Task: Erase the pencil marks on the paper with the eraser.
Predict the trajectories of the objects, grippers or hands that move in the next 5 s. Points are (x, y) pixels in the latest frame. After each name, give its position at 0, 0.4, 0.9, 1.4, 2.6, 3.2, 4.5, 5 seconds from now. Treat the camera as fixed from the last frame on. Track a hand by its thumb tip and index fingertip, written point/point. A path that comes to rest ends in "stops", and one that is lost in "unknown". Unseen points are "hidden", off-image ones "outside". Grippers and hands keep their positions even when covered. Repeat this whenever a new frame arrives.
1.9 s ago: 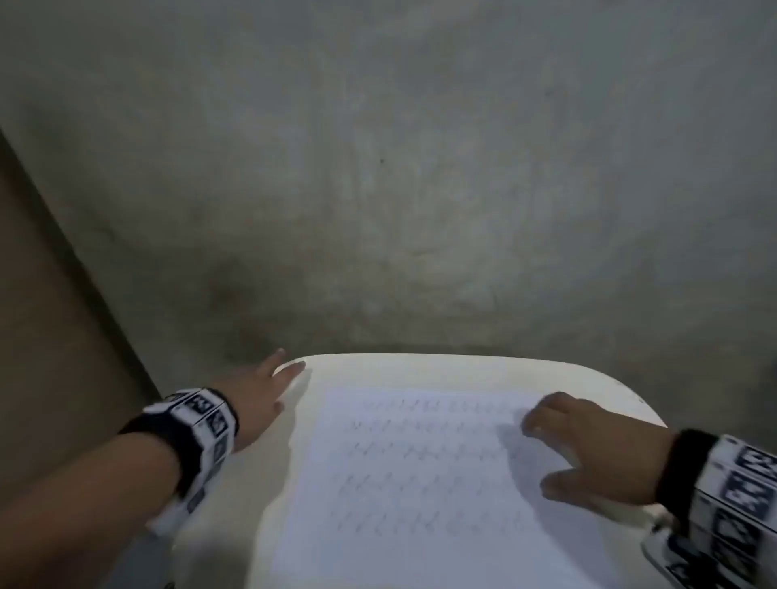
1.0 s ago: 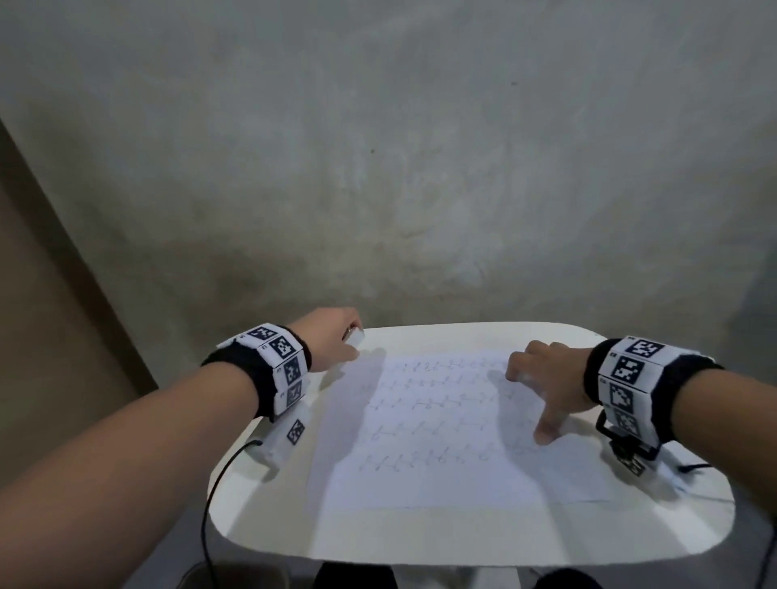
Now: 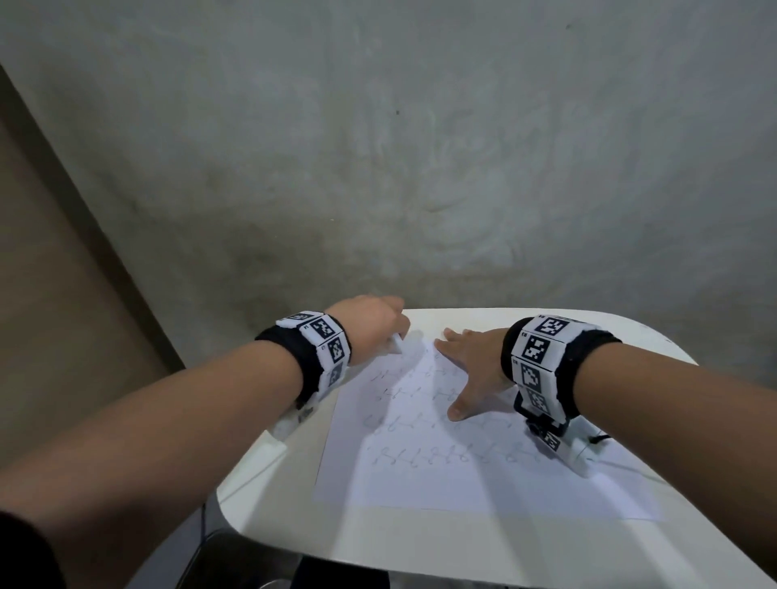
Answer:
small white eraser: (397, 344) (404, 348) (385, 356) (381, 359) (417, 352) (424, 348) (444, 346) (453, 347)
left hand: (396, 343)/(392, 340) (403, 346)/(403, 344) (383, 355)/(383, 355) (377, 356)/(378, 357) (413, 345)/(417, 346) (420, 345)/(424, 348) (439, 337)/(447, 340) (448, 340)/(453, 343)
right hand: (447, 413)/(437, 334) (447, 417)/(432, 338) (446, 418)/(432, 337) (447, 416)/(433, 337) (492, 418)/(471, 338) (492, 418)/(472, 339) (493, 419)/(473, 351) (492, 417)/(470, 345)

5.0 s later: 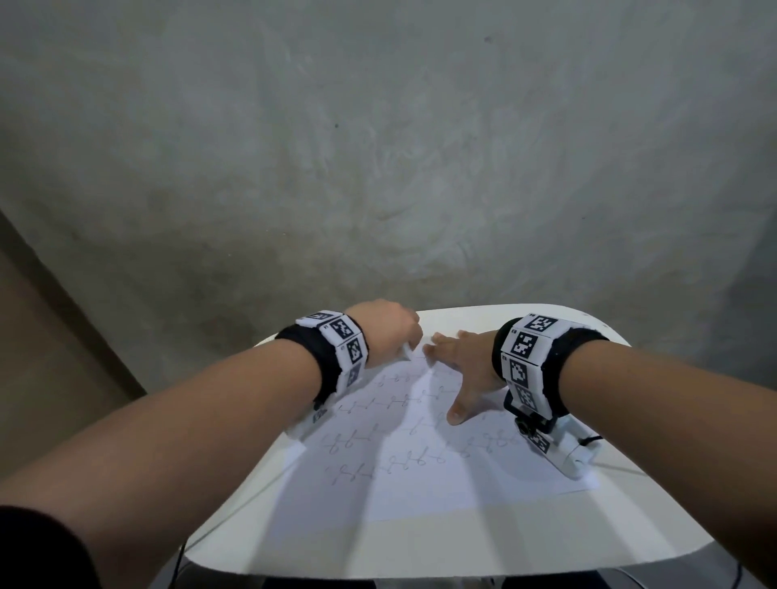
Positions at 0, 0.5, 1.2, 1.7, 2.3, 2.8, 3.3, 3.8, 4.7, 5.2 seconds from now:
small white eraser: (408, 351) (397, 361) (411, 347) (399, 353) (406, 352) (425, 351) (411, 348) (437, 347) (458, 349) (427, 353)
left hand: (402, 345)/(408, 347) (390, 352)/(400, 355) (407, 341)/(411, 341) (394, 348)/(398, 350) (393, 345)/(393, 353) (418, 349)/(420, 348) (401, 340)/(411, 344) (427, 340)/(430, 341) (449, 340)/(452, 339) (418, 343)/(427, 348)
right hand: (447, 416)/(425, 348) (447, 417)/(426, 351) (447, 414)/(425, 347) (446, 416)/(425, 345) (459, 415)/(443, 343) (483, 412)/(466, 332) (480, 414)/(465, 331) (481, 413)/(469, 350) (480, 412)/(471, 359) (515, 405)/(498, 324)

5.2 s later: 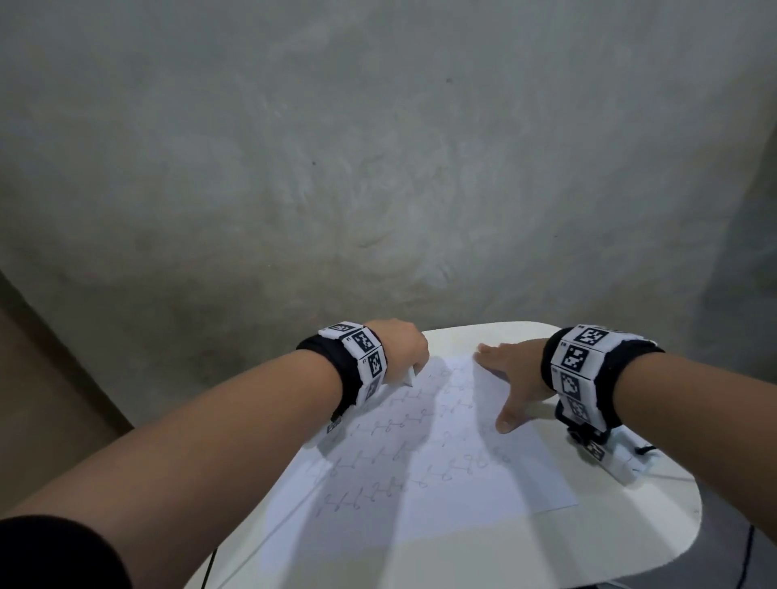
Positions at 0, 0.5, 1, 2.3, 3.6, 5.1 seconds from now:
small white eraser: (410, 376) (420, 373) (446, 361) (465, 364) (458, 382) (414, 388)
left hand: (400, 367)/(410, 371) (409, 368)/(419, 367) (436, 360)/(443, 358) (457, 358)/(460, 354) (456, 373)/(461, 371) (407, 381)/(415, 382)
right hand: (496, 424)/(477, 344) (494, 422)/(476, 343) (488, 430)/(469, 360) (489, 428)/(473, 360) (485, 431)/(471, 365) (486, 429)/(470, 350)

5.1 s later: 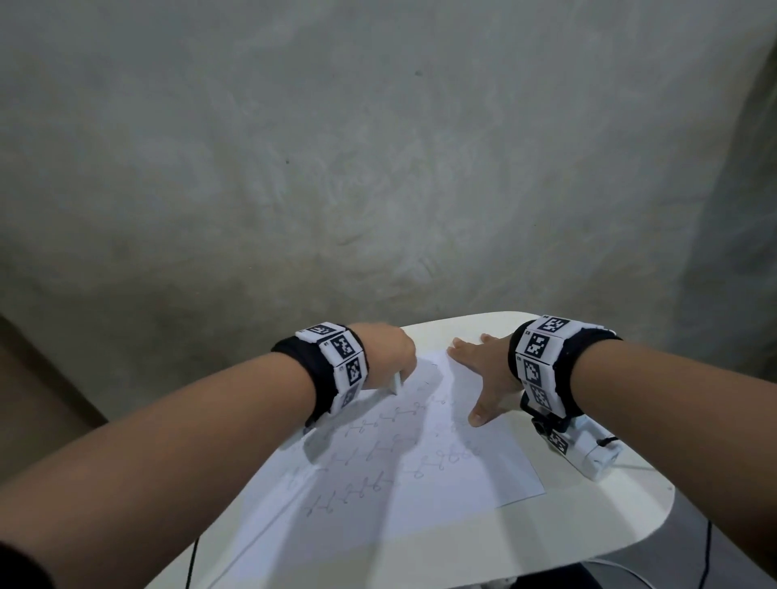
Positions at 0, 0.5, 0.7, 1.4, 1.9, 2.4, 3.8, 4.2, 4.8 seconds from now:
small white eraser: (397, 383) (424, 383) (385, 393) (420, 371) (385, 386) (367, 395) (365, 401) (351, 404) (358, 395)
left hand: (389, 376)/(398, 377) (415, 377)/(425, 376) (383, 389)/(391, 390) (419, 371)/(422, 367) (383, 386)/(388, 384) (365, 393)/(371, 392) (365, 396)/(367, 395) (351, 401)/(354, 401) (351, 391)/(353, 392)
right hand: (468, 419)/(452, 342) (468, 419)/(450, 343) (467, 419)/(450, 343) (431, 437)/(409, 359) (432, 434)/(423, 351) stops

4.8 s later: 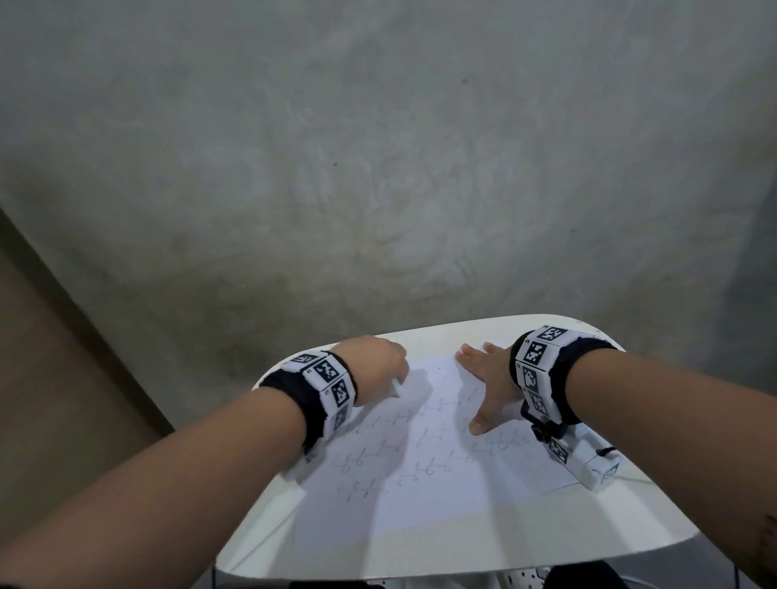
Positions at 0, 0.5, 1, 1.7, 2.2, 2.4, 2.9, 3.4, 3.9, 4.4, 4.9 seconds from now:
small white eraser: (396, 387) (392, 386) (370, 391) (380, 393) (373, 395) (342, 405) (357, 402) (372, 399) (344, 402) (328, 408) (345, 408)
left hand: (390, 382)/(391, 384) (391, 381)/(391, 383) (367, 393)/(367, 393) (374, 388)/(373, 390) (370, 392)/(375, 392) (336, 400)/(346, 403) (355, 396)/(362, 396) (361, 393)/(363, 395) (340, 398)/(342, 401) (322, 407)/(330, 410) (346, 405)/(347, 405)

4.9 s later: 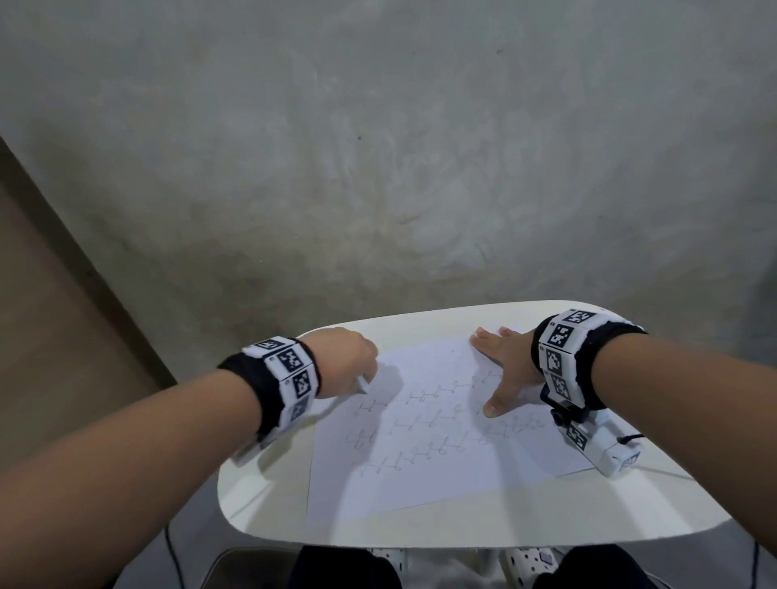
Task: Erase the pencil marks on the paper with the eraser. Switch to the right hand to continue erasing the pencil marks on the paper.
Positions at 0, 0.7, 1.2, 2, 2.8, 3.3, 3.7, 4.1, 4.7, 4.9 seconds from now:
small white eraser: (362, 384) (405, 370) (346, 386) (361, 340) hidden hidden (366, 384) (360, 412) (375, 389) (384, 383)
left hand: (363, 381)/(364, 381) (399, 364)/(403, 363) (347, 382)/(347, 385) (372, 338)/(351, 332) (354, 470)/(347, 367) stops
right hand: (484, 411)/(475, 333) (483, 411)/(475, 334) (484, 410)/(477, 332) (362, 346)/(362, 340) (345, 407)/(349, 394) (356, 404)/(364, 403) (367, 381)/(370, 383) (366, 400)/(369, 401) (373, 398)/(387, 388) (385, 390)/(397, 386)

